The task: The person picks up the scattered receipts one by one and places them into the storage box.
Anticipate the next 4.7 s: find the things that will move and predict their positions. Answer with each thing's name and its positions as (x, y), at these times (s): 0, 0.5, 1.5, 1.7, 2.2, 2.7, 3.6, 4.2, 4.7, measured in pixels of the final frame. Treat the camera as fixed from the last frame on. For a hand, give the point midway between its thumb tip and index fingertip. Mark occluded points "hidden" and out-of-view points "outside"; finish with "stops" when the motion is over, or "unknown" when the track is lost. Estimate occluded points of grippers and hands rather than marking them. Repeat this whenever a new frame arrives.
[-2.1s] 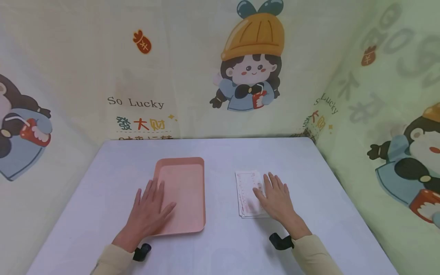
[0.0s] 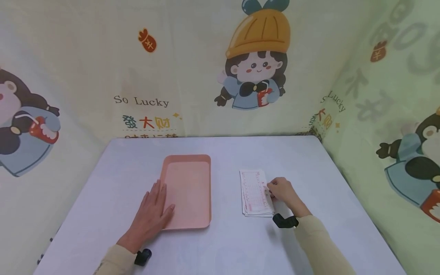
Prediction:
white receipt with red print: (256, 192) (256, 191) (257, 190) (258, 190) (256, 188) (250, 185) (239, 181) (222, 182) (210, 186)
right hand: (270, 188) (267, 191) (268, 190) (268, 188) (267, 186) (261, 181) (249, 178) (233, 178) (221, 182)

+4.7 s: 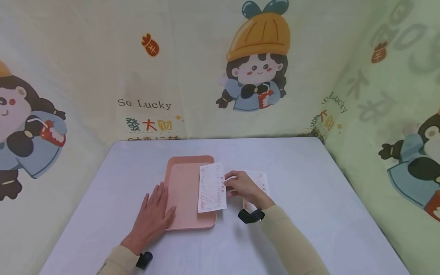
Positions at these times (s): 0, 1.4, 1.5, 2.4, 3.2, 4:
white receipt with red print: (212, 187) (191, 193) stops
right hand: (222, 183) (211, 182) (213, 182) (240, 181) (258, 184) (273, 186)

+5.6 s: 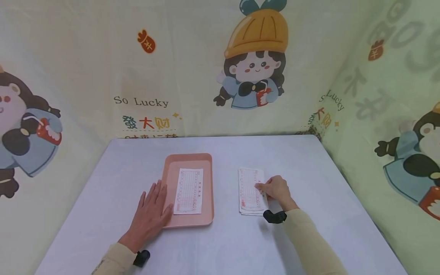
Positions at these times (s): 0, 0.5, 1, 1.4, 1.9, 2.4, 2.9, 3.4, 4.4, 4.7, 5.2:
white receipt with red print: (252, 189) (254, 189) (256, 186) (254, 181) (250, 178) (239, 176) (226, 178) (214, 182) (196, 197) stops
right hand: (262, 190) (264, 189) (266, 186) (265, 180) (261, 176) (250, 174) (236, 176) (223, 178) (207, 184) (211, 184) (229, 183)

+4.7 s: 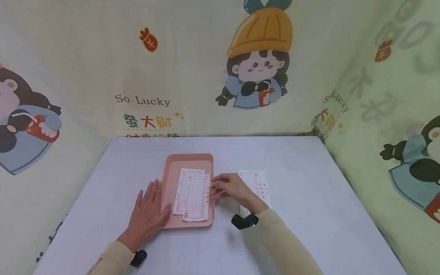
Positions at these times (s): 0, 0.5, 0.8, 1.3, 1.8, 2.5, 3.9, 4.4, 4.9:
right hand: (212, 185) (230, 184) (238, 184) (252, 184) (264, 184) (271, 187) (268, 192) (270, 188) (271, 185)

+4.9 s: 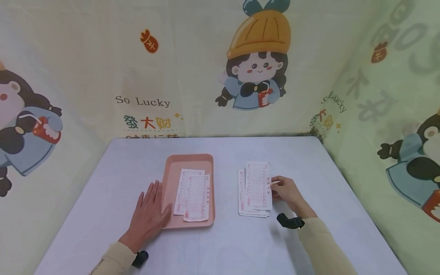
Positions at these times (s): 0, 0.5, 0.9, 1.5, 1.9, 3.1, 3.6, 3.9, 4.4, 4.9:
white receipt with red print: (258, 186) (255, 183) (253, 184) (251, 182) (242, 180) (210, 189) (203, 189) (192, 195) stops
right hand: (271, 185) (267, 183) (265, 182) (263, 181) (254, 179) (221, 184) (214, 186) (214, 185) (227, 184) (244, 182)

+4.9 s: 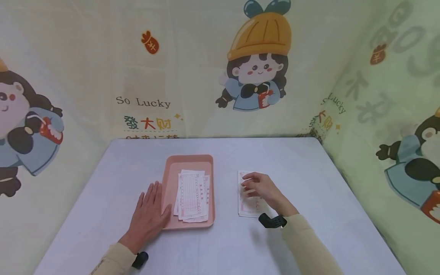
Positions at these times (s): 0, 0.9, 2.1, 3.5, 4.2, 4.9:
white receipt with red print: (250, 197) (250, 197) (250, 197) (253, 189) (257, 189) (255, 186)
right hand: (244, 183) (262, 187) (267, 193) (264, 193) (266, 190) (264, 188)

